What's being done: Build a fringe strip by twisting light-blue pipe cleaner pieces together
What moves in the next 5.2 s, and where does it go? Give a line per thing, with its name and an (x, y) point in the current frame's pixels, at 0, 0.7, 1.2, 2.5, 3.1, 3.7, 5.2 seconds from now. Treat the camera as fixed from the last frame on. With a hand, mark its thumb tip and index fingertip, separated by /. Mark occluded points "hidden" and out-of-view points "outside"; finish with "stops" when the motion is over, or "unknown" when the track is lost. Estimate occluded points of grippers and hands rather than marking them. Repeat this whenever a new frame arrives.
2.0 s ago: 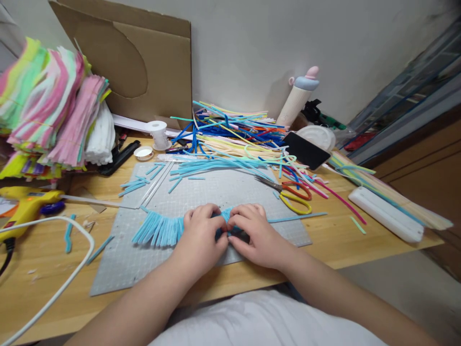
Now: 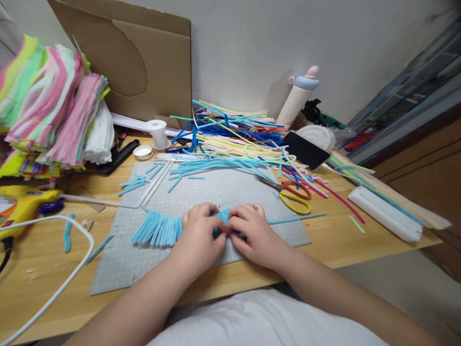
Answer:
left hand: (223, 231)/(226, 236) (222, 231)/(226, 235) (219, 233)/(224, 223) (219, 231)/(223, 235) (216, 234)/(220, 225) stops

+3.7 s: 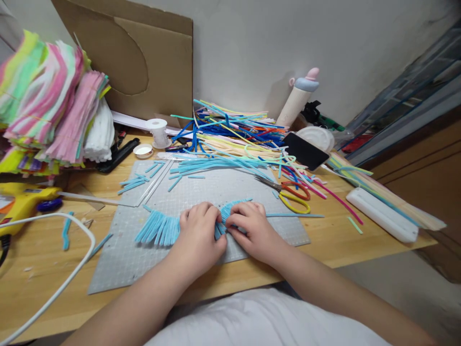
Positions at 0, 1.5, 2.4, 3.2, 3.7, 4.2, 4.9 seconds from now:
light-blue pipe cleaner fringe strip: (193, 226) (194, 226) (196, 226) (199, 225) stops

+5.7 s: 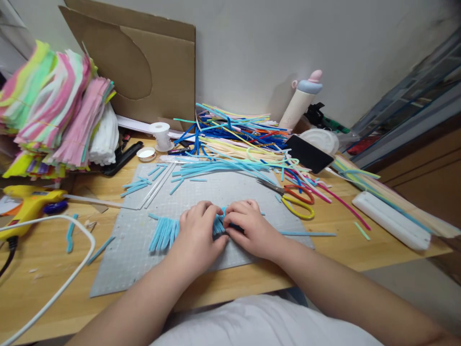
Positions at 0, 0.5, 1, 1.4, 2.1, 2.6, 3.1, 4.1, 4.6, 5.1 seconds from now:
left hand: (222, 233)/(223, 218) (218, 229)/(221, 229) (217, 227)/(219, 231) (217, 225)/(219, 228) (222, 227)/(220, 213) (218, 230)/(219, 216) (219, 228)/(219, 216) (215, 231)/(217, 212) stops

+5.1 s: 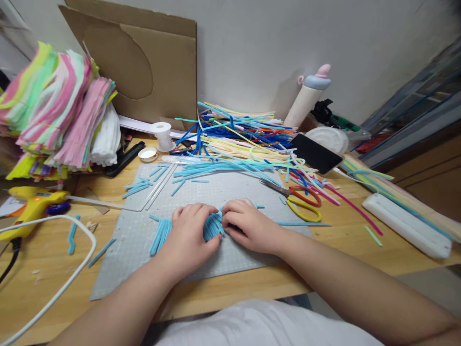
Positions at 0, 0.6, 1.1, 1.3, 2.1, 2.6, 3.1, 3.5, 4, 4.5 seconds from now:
light-blue pipe cleaner fringe strip: (210, 226) (210, 225) (210, 225) (209, 226) (213, 216) (210, 214) (209, 215) (209, 218) stops
left hand: (216, 235)/(218, 216) (218, 234)/(219, 213) (213, 235)/(217, 213) (215, 233)/(218, 213) (216, 219)/(217, 223) (214, 220)/(216, 225) (210, 224)/(212, 222) (214, 227)/(214, 208) (213, 227)/(212, 206) (214, 228)/(215, 208)
right hand: (228, 228)/(224, 230) (225, 228)/(223, 230) (226, 229)/(223, 231) (224, 229)/(221, 232) (227, 220)/(224, 222) (223, 225)/(218, 223) stops

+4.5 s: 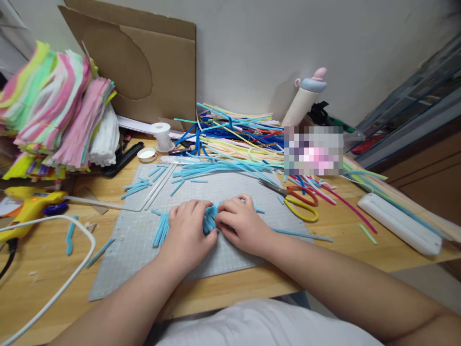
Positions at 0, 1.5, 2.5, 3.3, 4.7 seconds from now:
left hand: (213, 227)/(214, 208) (211, 228)/(210, 210) (209, 227)/(204, 211) (211, 230)/(208, 209) (214, 217)/(216, 222)

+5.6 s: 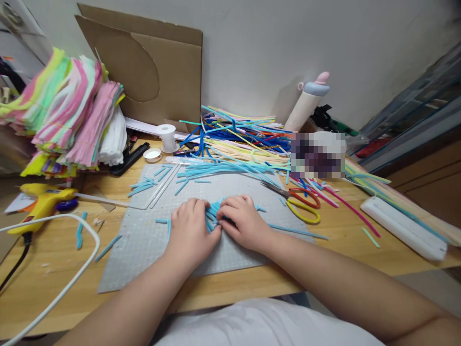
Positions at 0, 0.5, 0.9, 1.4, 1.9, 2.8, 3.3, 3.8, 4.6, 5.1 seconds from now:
left hand: (215, 224)/(211, 208) (216, 221)/(207, 205) (212, 222)/(210, 205) (207, 225)/(209, 207) (207, 225)/(208, 206) (210, 225)/(202, 210) (211, 225)/(204, 206) (204, 222)/(205, 221) (204, 224)/(207, 230) (212, 225)/(208, 227)

